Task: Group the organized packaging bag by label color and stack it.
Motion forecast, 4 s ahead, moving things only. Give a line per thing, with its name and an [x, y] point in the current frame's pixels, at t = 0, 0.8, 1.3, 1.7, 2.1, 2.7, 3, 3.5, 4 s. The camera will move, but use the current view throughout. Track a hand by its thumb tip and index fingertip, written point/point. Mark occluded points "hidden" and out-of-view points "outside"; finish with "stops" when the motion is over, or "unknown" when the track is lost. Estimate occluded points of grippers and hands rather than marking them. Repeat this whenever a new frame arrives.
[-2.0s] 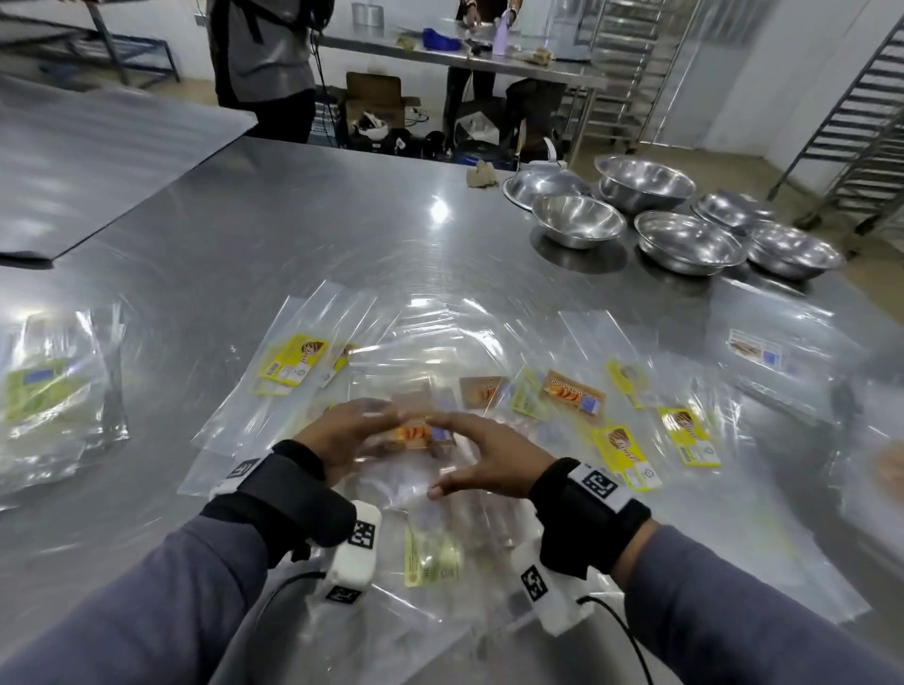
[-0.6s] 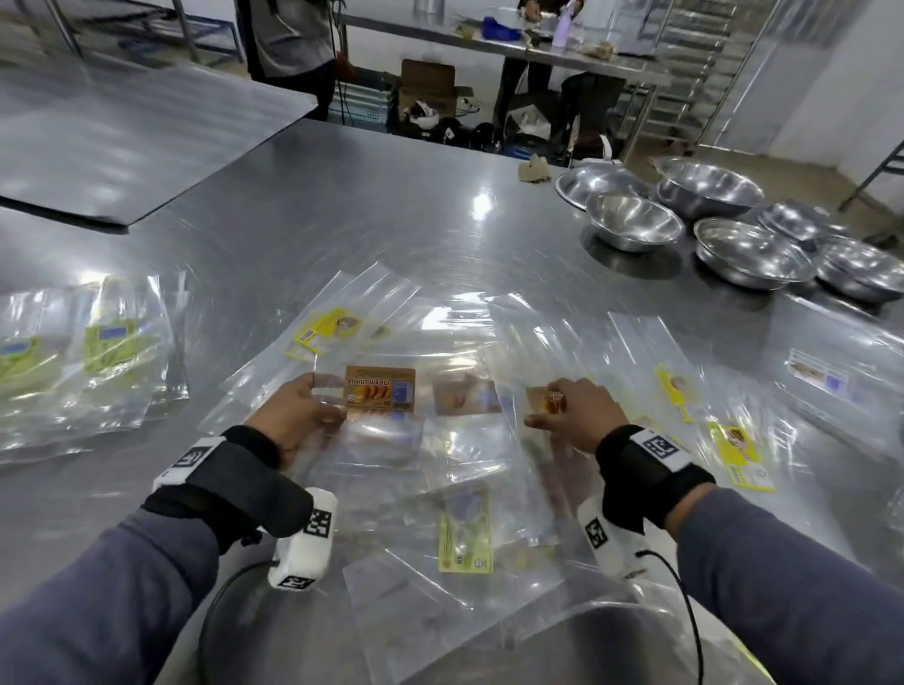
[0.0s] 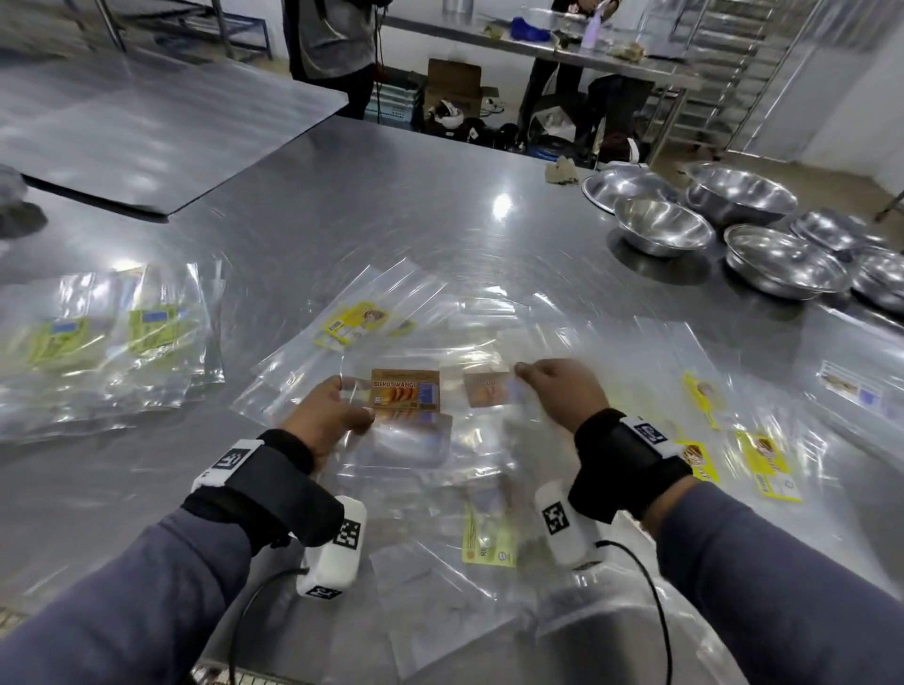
clear bags with orange labels: [405, 403] [353, 402] [369, 409] [314, 419] [357, 418] [412, 360] [423, 417] [415, 422] [529, 356]
left hand: [362, 422]/[369, 394] [303, 410]/[309, 388] [318, 425]/[314, 411] [257, 422]/[262, 400] [327, 382]/[332, 403] [380, 383]/[373, 330] [386, 437]/[393, 397] [394, 402]/[406, 395] [497, 372]/[487, 312]
right hand: [519, 364]/[526, 393] [475, 442]/[497, 389] [450, 386]/[446, 373] [463, 376]/[456, 377] [348, 453]/[343, 406] [555, 477]/[565, 414] [562, 442]/[566, 421] [420, 443]/[420, 402] [579, 359]/[579, 369]

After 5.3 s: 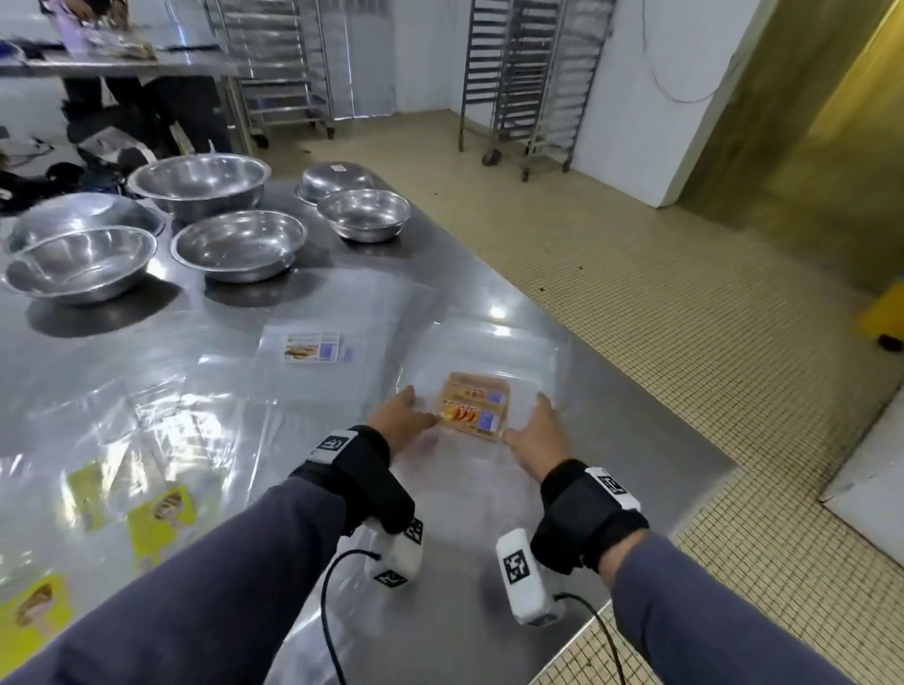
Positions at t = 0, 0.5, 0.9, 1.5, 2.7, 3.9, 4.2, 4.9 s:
long clear bag with yellow label: [162, 523] [162, 523] [162, 523] [165, 482] outside outside outside outside
long clear bags with yellow labels: [34, 619] [34, 619] [34, 619] [34, 619] hidden outside outside outside
left hand: [437, 418]/[410, 388] [378, 462]/[367, 420] [110, 583]/[109, 541] outside outside outside outside outside
right hand: [494, 429]/[523, 399] [456, 472]/[477, 427] [243, 564]/[275, 493] [204, 518]/[207, 498] outside outside/[29, 601] outside/[61, 566] outside

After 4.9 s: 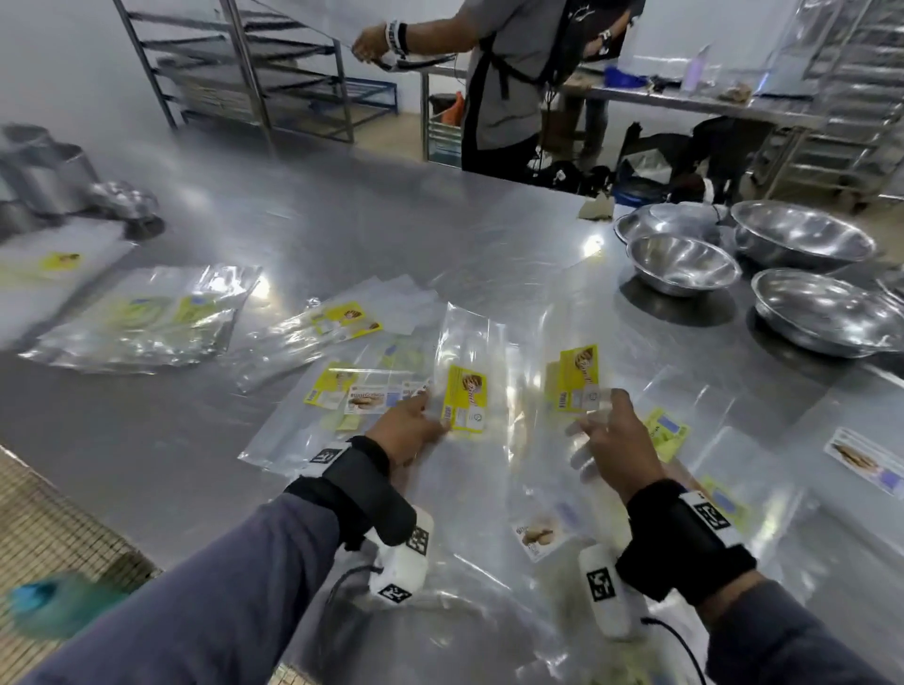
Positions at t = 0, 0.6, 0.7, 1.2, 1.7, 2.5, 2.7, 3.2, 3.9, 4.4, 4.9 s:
long clear bag with yellow label: [466, 407] [221, 333] [180, 320] [58, 289] outside outside stops
long clear bags with yellow labels: [576, 381] [328, 300] [277, 287] [139, 255] [38, 235] [47, 269] stops
long clear bag with yellow label: [340, 318] [340, 318] [340, 318] [340, 318] [340, 318] [340, 318] [340, 318] [340, 318] [355, 309] [336, 279] [156, 224]
long clear bag with yellow label: [364, 332] [364, 332] [364, 332] [364, 332] [364, 332] [364, 332] [364, 332] [352, 331] [332, 329] [316, 302] [86, 232]
left hand: [452, 428]/[450, 418] [205, 349]/[216, 327] [152, 333]/[164, 311] [38, 303]/[42, 278] outside outside/[4, 251] [70, 260]/[81, 250] [264, 320]/[277, 309] [291, 300]/[288, 315] [275, 296]/[265, 291] [46, 228]/[62, 214]
right hand: [592, 432]/[586, 404] [346, 335]/[340, 313] [284, 318]/[281, 296] [154, 279]/[148, 260] [41, 255]/[35, 239] [68, 276]/[107, 258] [143, 292]/[181, 271] [295, 345]/[344, 328] [347, 337]/[346, 327] [337, 312]/[331, 300] [176, 234]/[172, 222]

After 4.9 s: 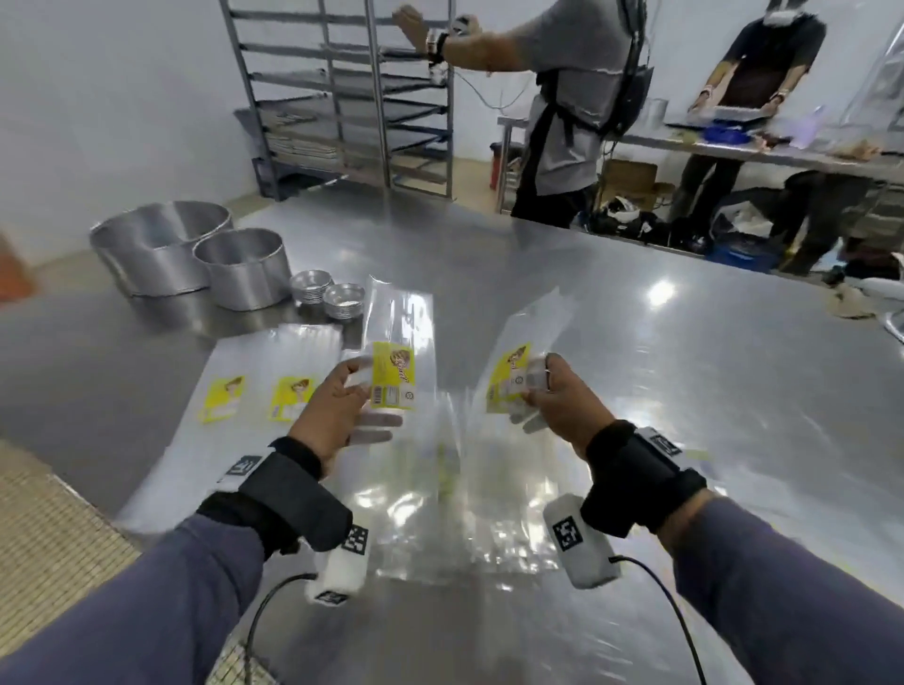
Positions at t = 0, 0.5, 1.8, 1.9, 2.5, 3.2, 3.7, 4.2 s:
long clear bag with yellow label: [511, 381] [290, 362] [301, 410] [301, 410] hidden hidden hidden hidden
long clear bag with yellow label: [394, 379] [210, 369] hidden hidden hidden hidden hidden hidden
left hand: [365, 383]/[375, 359] [189, 373]/[197, 350] [585, 486]/[566, 440] [620, 504]/[597, 455] [840, 684]/[766, 602] [820, 644]/[780, 557] outside/[843, 605] outside
right hand: [526, 390]/[520, 373] [317, 377]/[319, 358] [650, 522]/[671, 477] [688, 541]/[709, 495] outside outside outside outside

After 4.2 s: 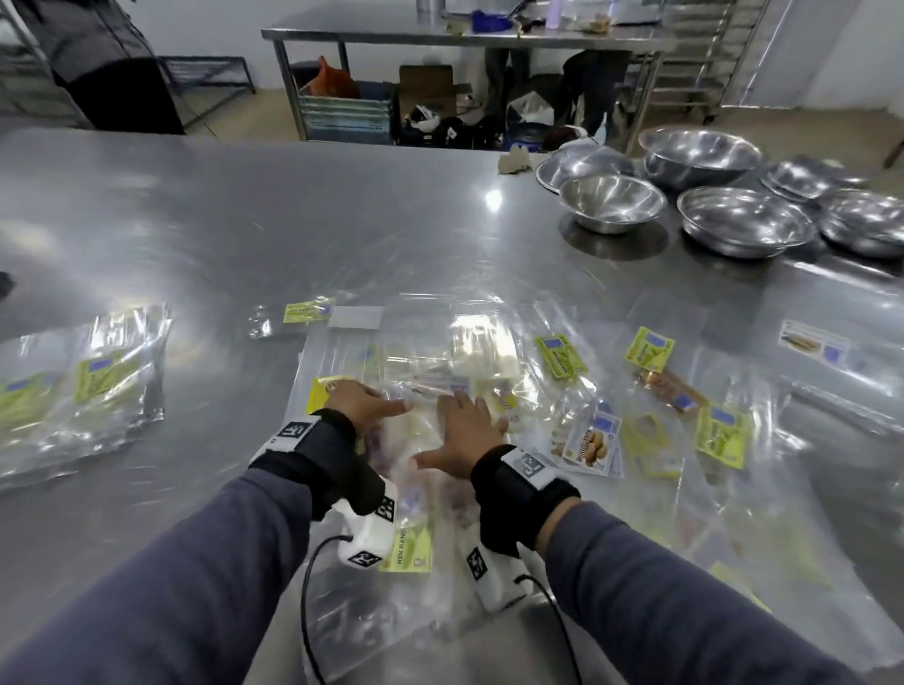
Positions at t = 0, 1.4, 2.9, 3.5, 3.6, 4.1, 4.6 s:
clear bags with white labels: [424, 395] [333, 426] [343, 426] [378, 418] [381, 417] [327, 429] [241, 428]
left hand: [411, 405]/[382, 409] [362, 442]/[377, 417] [381, 408]/[397, 418] [359, 446]/[381, 414] [360, 447]/[381, 417] [377, 435]/[380, 423] [246, 456]/[255, 431]
right hand: [410, 460]/[441, 394] [426, 429]/[447, 424] [403, 429]/[414, 417] [546, 432]/[557, 418] [526, 411]/[532, 414] [385, 429]/[390, 429] [454, 437]/[478, 410]

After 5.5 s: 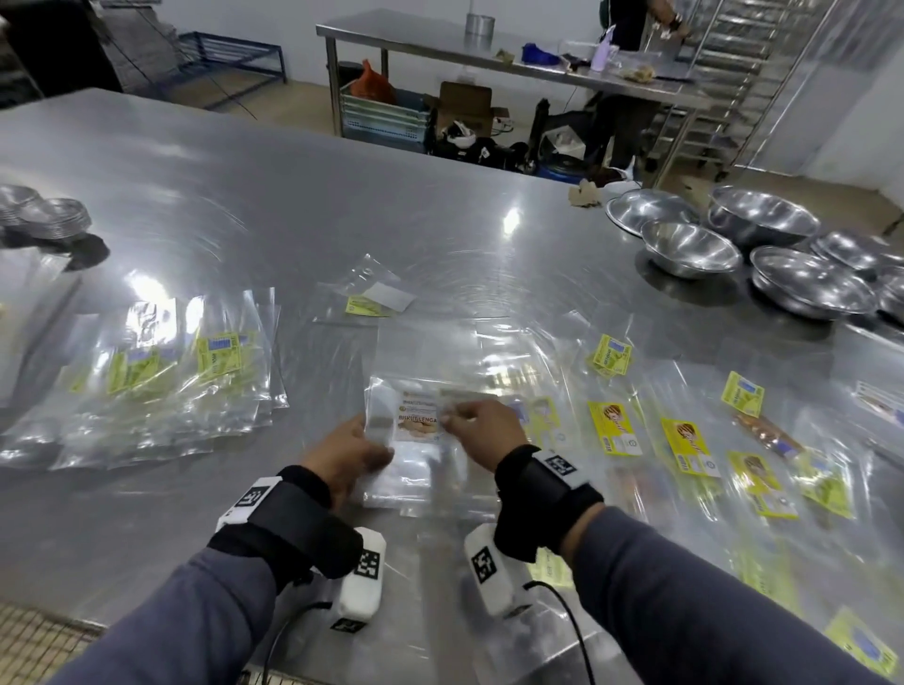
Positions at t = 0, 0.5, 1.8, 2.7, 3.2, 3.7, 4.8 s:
clear bags with white labels: [418, 424] [403, 414] [469, 365] outside outside outside outside
left hand: [394, 455]/[400, 431] [356, 457]/[366, 438] [440, 394]/[435, 358] outside outside outside/[850, 374] [728, 496]/[709, 474]
right hand: [443, 414]/[447, 415] [488, 464]/[507, 405] [528, 380]/[543, 393] outside outside outside [788, 531]/[822, 502]

